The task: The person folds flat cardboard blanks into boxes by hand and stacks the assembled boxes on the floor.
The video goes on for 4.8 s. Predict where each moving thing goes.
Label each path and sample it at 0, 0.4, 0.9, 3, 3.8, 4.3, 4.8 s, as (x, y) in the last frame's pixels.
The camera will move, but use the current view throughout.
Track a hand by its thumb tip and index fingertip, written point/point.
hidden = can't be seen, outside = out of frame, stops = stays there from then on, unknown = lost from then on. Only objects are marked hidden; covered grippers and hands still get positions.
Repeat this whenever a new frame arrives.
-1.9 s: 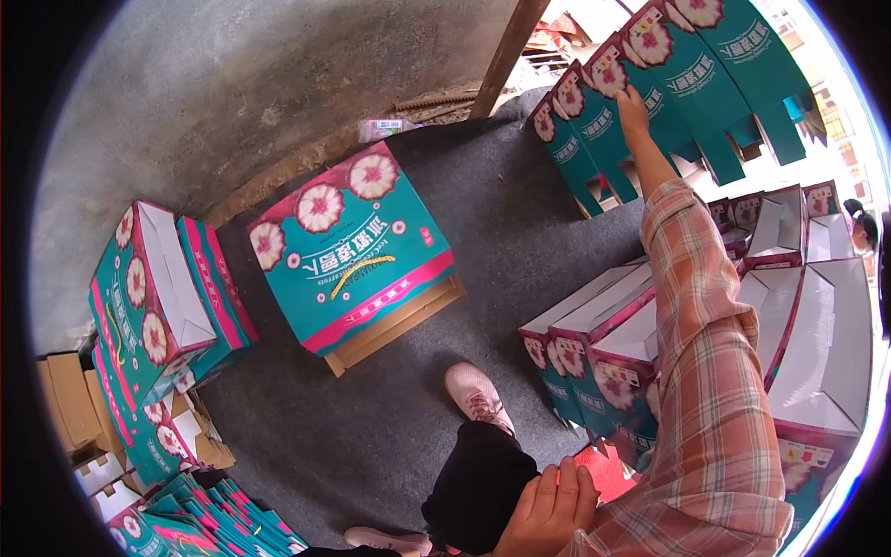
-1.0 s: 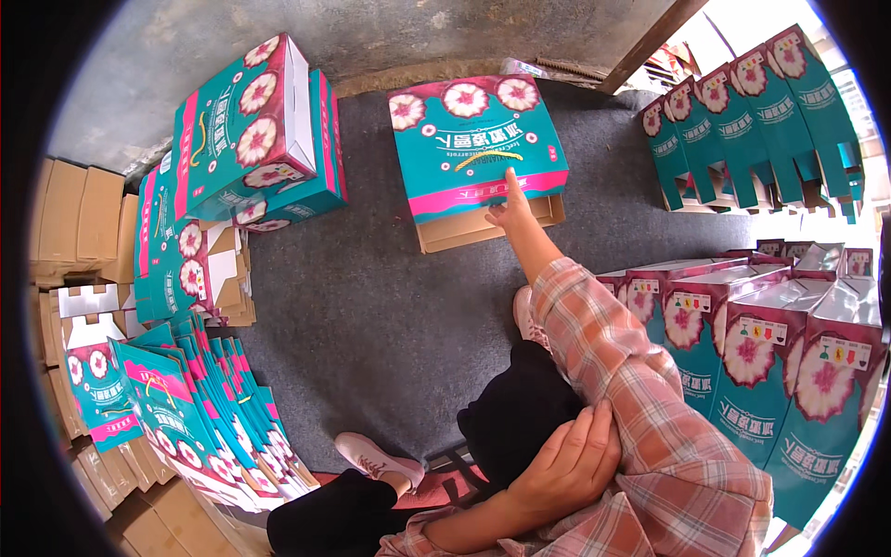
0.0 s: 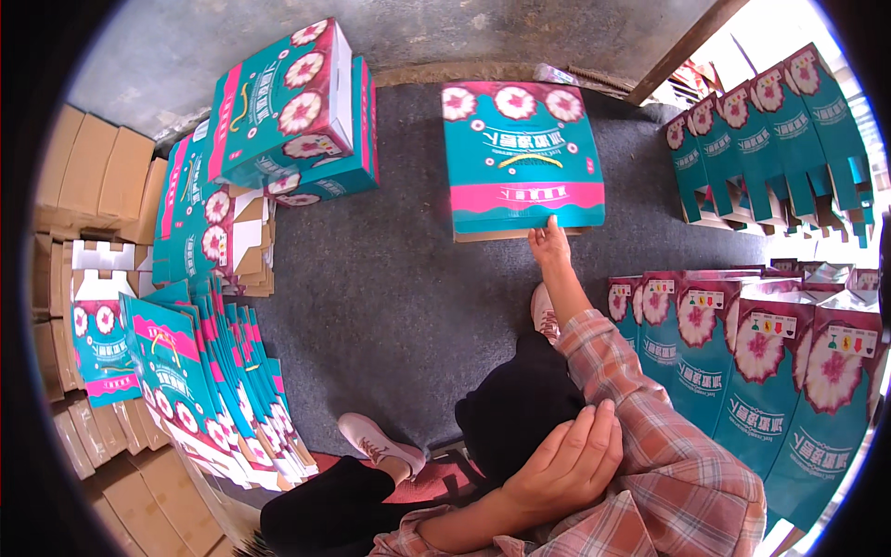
teal and pink cardboard gift box: (174, 383) (174, 383) (174, 383) (174, 383) (174, 383) (192, 388) (161, 416)
left hand: (606, 440)/(610, 419) (580, 433)/(581, 414) (524, 496)/(517, 479) unknown
right hand: (552, 208)/(551, 210) (555, 226)/(545, 234) (615, 345)/(625, 339) unknown

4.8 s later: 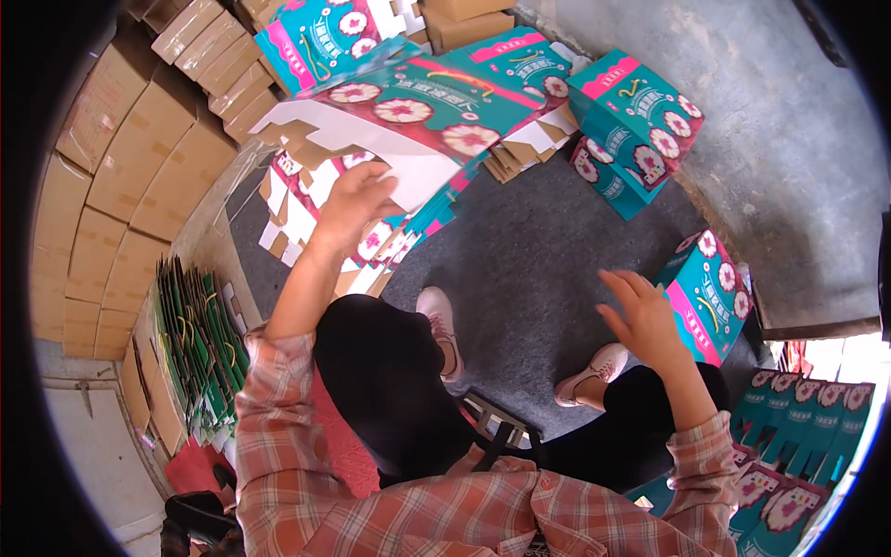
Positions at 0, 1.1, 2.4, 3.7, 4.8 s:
teal and pink cardboard gift box: (404, 114) (571, 237) (595, 266) (590, 296) (619, 319)
left hand: (393, 175)/(396, 169) (426, 128)/(392, 91) (576, 262)/(578, 265) (557, 318)/(582, 263) (589, 337)/(603, 297)
right hand: (605, 309)/(607, 271) (748, 242)/(738, 223) (645, 270)/(651, 254) (647, 283)/(659, 244) (578, 437)/(584, 426)

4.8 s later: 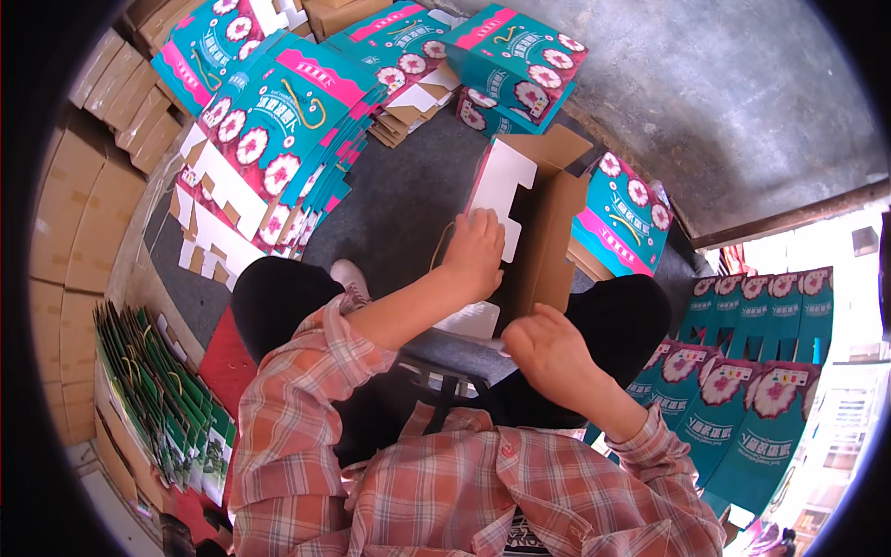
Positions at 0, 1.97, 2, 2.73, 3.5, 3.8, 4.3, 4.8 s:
teal and pink cardboard gift box: (518, 237) (459, 218) (459, 219) (456, 223) (474, 201) (469, 235) (473, 264) (465, 231)
left hand: (493, 262)/(497, 220) (447, 281)/(428, 244) (447, 281)/(428, 245) (374, 250)/(346, 227) (367, 246)/(372, 230) (345, 267)/(360, 256) (391, 257)/(374, 252) (411, 253)/(394, 246)
right hand: (504, 357)/(505, 343) (510, 245)/(497, 202) (508, 244)/(495, 203) (532, 190)/(537, 176) (596, 160)/(566, 175) (569, 188)/(552, 204) (531, 237)/(542, 221) (539, 164)/(532, 178)

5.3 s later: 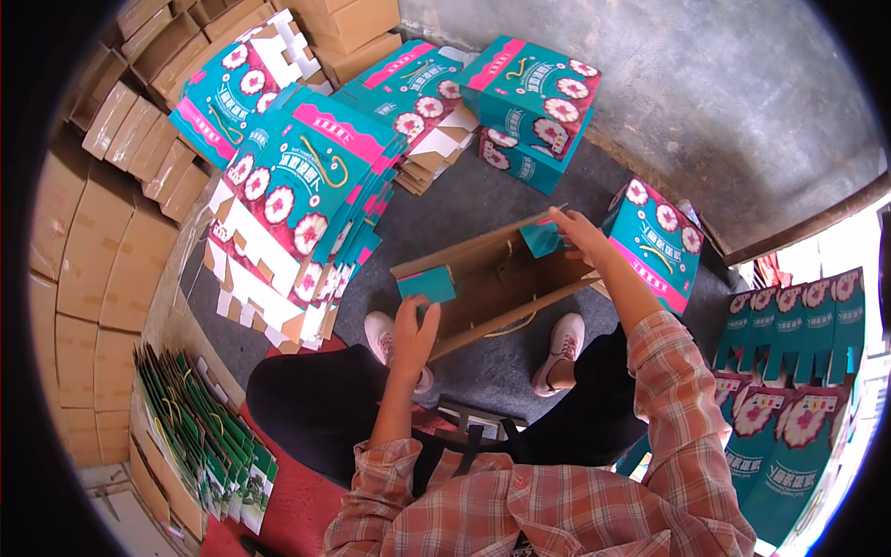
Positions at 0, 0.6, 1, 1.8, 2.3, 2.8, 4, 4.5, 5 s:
teal and pink cardboard gift box: (654, 244) (654, 244) (654, 244) (654, 244) (654, 244) (654, 244) (654, 244) (630, 277) (621, 236)
teal and pink cardboard gift box: (494, 283) (484, 283) (487, 291) (485, 281) (495, 284) (641, 229) (676, 232) stops
left hand: (434, 306)/(424, 298) (408, 308)/(409, 295) (433, 315)/(414, 287) (434, 319)/(399, 282) (436, 314)/(423, 306) (565, 279)/(549, 253) (550, 319)/(534, 300) (467, 381)/(455, 352) (428, 344)/(412, 310)
right hand: (550, 206)/(568, 211) (545, 265)/(539, 231) (538, 268)/(520, 222) (553, 301)/(555, 266) (543, 267)/(567, 239) (716, 265)/(737, 239) (645, 338)/(639, 346) (640, 297)/(631, 296) (654, 297)/(646, 291)

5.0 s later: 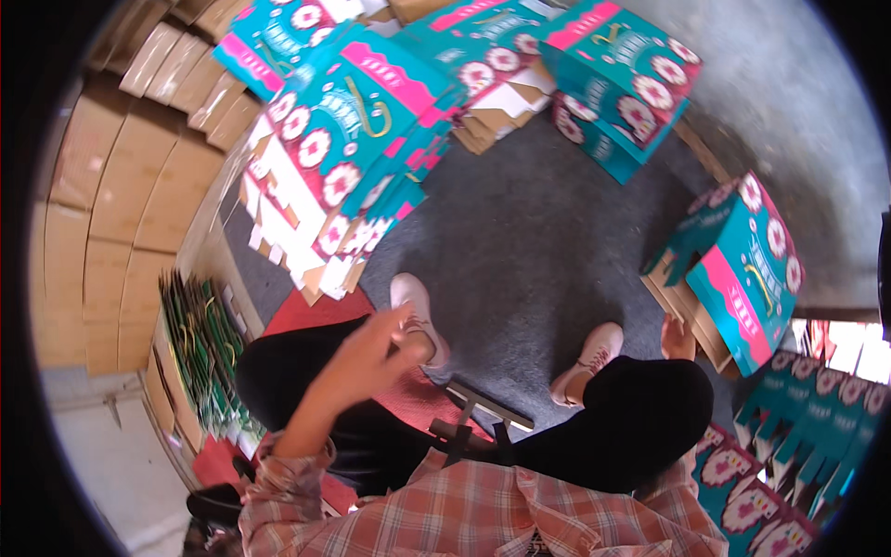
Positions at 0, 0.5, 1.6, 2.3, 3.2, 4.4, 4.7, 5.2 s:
teal and pink cardboard gift box: (331, 139) (331, 139) (309, 130) (307, 124) (453, 216) (482, 290) (493, 296) (501, 282)
left hand: (418, 350)/(409, 305) (315, 241)/(297, 206) (315, 223)/(296, 193) (310, 187)/(306, 164) (305, 282)/(315, 268) (444, 277)/(454, 273) (454, 283)/(464, 279) (271, 271)/(247, 249)
right hand: (683, 320)/(676, 311) (724, 270)/(709, 264) (564, 296)/(564, 276) (551, 299)/(553, 277) (578, 260)/(552, 250) (494, 282)/(491, 265) (515, 299)/(502, 278) (580, 266)/(570, 253)

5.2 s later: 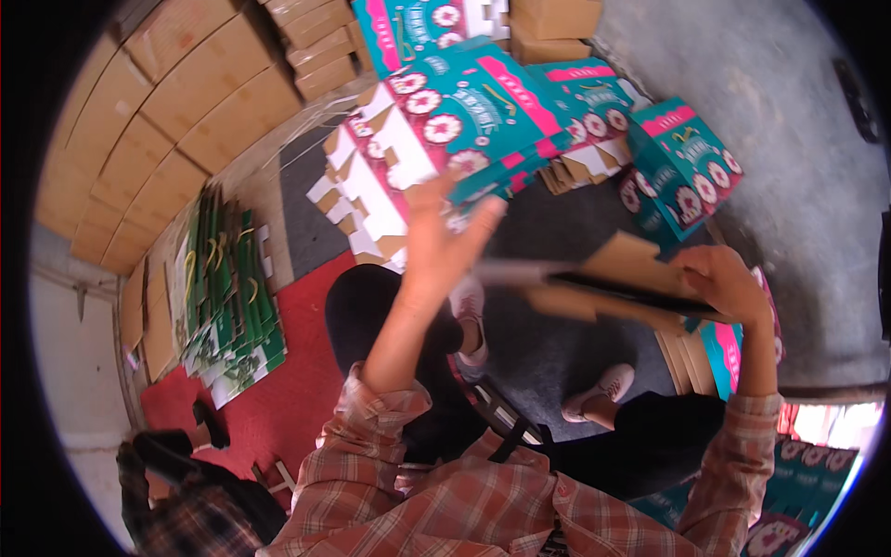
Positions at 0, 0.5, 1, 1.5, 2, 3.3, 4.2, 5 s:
teal and pink cardboard gift box: (613, 285) (599, 331) (606, 324) (641, 298) (645, 300) (635, 299) (618, 268) (607, 271)
left hand: (489, 199)/(456, 174) (574, 347)/(579, 299) (567, 338)/(591, 290) (578, 331)/(611, 300) (576, 350)/(618, 318) (598, 360)/(616, 332) (572, 287)/(569, 250) (571, 308)/(577, 278)
right hand: (686, 276)/(681, 268) (629, 273)/(622, 258) (638, 302)/(631, 309) (707, 263)/(708, 261) (703, 260)/(703, 247) (692, 261)/(684, 247) (676, 281)/(689, 256) (631, 310)/(634, 283)

